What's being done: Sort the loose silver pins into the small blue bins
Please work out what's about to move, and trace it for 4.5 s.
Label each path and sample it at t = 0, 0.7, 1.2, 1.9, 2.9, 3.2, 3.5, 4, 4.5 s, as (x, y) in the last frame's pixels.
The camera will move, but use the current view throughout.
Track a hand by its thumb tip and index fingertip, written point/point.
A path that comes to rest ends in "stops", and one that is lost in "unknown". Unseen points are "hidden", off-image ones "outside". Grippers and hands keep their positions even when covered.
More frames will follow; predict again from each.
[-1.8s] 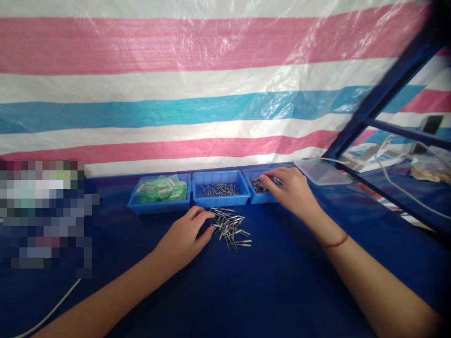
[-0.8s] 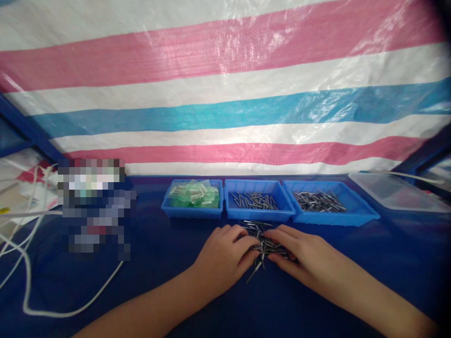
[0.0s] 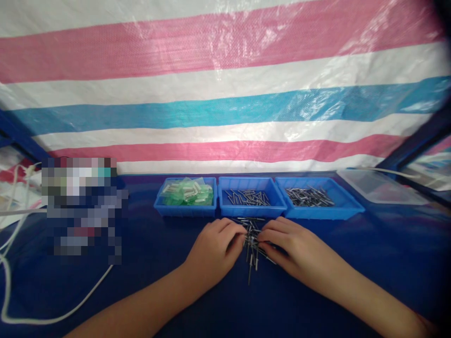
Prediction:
silver pin: hidden (255, 239) (260, 234) (300, 188) hidden hidden hidden hidden hidden
left hand: (243, 238)/(248, 238) (260, 249)/(262, 254) (252, 240)/(256, 242) (268, 277)/(266, 257) (252, 245)/(252, 251) (253, 244)/(252, 241) (252, 241)/(249, 242) (252, 240)/(251, 240) (250, 240)/(249, 236)
right hand: (264, 244)/(260, 251) (262, 241)/(260, 244) (269, 235)/(265, 237) (311, 188)/(310, 188) (263, 247)/(262, 253) (262, 248)/(260, 255) (259, 248)/(256, 254) (259, 244)/(257, 248) (270, 233)/(266, 240)

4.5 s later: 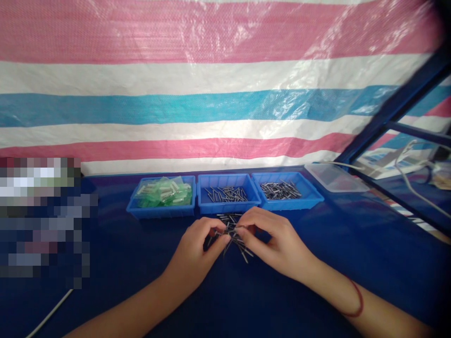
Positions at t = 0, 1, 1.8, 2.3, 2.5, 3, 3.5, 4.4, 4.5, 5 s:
silver pin: (232, 232) (229, 236) (231, 234) (229, 234) (240, 214) (281, 187) hidden hidden hidden hidden
left hand: (226, 237)/(225, 233) (225, 239)/(226, 240) (230, 241)/(226, 242) (226, 240)/(224, 240) (227, 242)/(225, 234) (224, 246)/(223, 246) (225, 244)/(223, 245) (227, 242)/(227, 235) (226, 242)/(227, 240) (228, 242)/(231, 239)
right hand: (242, 230)/(239, 236) (233, 242)/(229, 244) (237, 237)/(235, 240) (235, 239)/(235, 243) (249, 219)/(248, 224) (283, 186)/(286, 187) (235, 242)/(233, 243) (237, 239)/(234, 242) stops

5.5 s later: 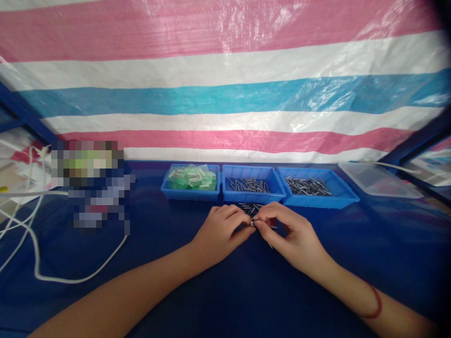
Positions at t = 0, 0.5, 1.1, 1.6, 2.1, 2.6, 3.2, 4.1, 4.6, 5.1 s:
silver pin: (254, 221) (252, 217) (315, 174) hidden hidden hidden hidden hidden hidden hidden
left hand: (254, 230)/(250, 230) (249, 220)/(248, 220) (260, 249)/(266, 237) (250, 232)/(253, 231) (246, 226)/(255, 221) (252, 225)/(257, 212) (251, 220)/(250, 219) (248, 218)/(249, 215) (266, 257)/(265, 231) (256, 240)/(258, 240)
right hand: (259, 223)/(258, 226) (261, 221)/(259, 223) (324, 176)/(324, 176) (274, 206)/(269, 198) (257, 224)/(253, 225) (256, 227)/(251, 229) (257, 224)/(250, 227) (260, 221)/(260, 222) (324, 173)/(323, 171) (278, 205)/(272, 198)

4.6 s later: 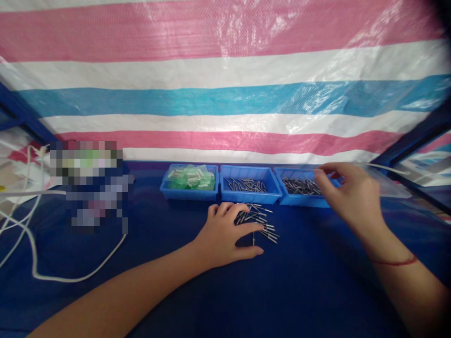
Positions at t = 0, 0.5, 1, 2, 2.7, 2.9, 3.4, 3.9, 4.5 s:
silver pin: hidden hidden (249, 218) (252, 216) (281, 185) (309, 174) hidden hidden hidden
left hand: (263, 254)/(262, 229) (253, 238)/(255, 238) (249, 222)/(252, 212) (248, 222)/(249, 220) (239, 216)/(244, 214) (240, 223)/(245, 215) (242, 221)/(244, 222) (239, 216)/(243, 216) (239, 218)/(242, 218)
right hand: (318, 173)/(318, 172) (275, 204)/(269, 197) (253, 220)/(250, 220) (258, 217)/(255, 218) (287, 192)/(285, 194) (314, 180)/(316, 184) (277, 200)/(275, 201) (257, 220)/(254, 219) (256, 222)/(251, 219)

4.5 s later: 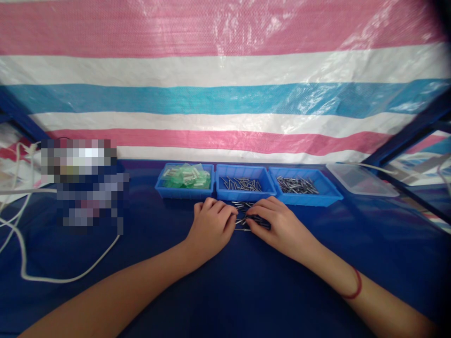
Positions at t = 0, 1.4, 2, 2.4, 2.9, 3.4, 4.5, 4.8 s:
silver pin: hidden (244, 215) (247, 206) (296, 172) hidden hidden hidden hidden
left hand: (234, 217)/(237, 217) (242, 221)/(242, 220) (240, 218)/(240, 216) (239, 226)/(240, 228) (234, 213)/(235, 217) (239, 217)/(242, 212) stops
right hand: (250, 220)/(245, 218) (248, 215)/(246, 217) (255, 209)/(253, 214) (301, 177)/(299, 181) (255, 214)/(254, 212) (247, 223)/(245, 228) (249, 220)/(248, 224) (252, 216)/(252, 220)

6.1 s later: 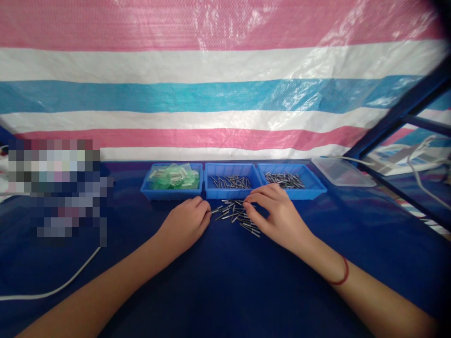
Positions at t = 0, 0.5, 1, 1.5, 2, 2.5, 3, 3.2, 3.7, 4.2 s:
silver pin: (214, 211) (228, 214) (230, 216) (231, 214) (235, 215) (297, 167) hidden hidden hidden hidden
silver pin: hidden hidden hidden hidden hidden (212, 216) (224, 210) (232, 216) (236, 218) (232, 213)
left hand: (211, 212)/(209, 217) (223, 213)/(225, 216) (226, 216)/(226, 218) (225, 216)/(227, 218) (227, 217)/(228, 220) (216, 226)/(213, 216) (224, 212)/(223, 214) (229, 217)/(229, 218) (235, 225)/(233, 224) (227, 217)/(226, 217)
right hand: (247, 206)/(244, 207) (233, 221)/(228, 222) (231, 223)/(228, 225) (235, 220)/(234, 223) (237, 220)/(237, 221) (304, 168)/(301, 173) (257, 195)/(254, 198) (235, 221)/(234, 220) (240, 217)/(238, 220) (238, 217)/(238, 219)

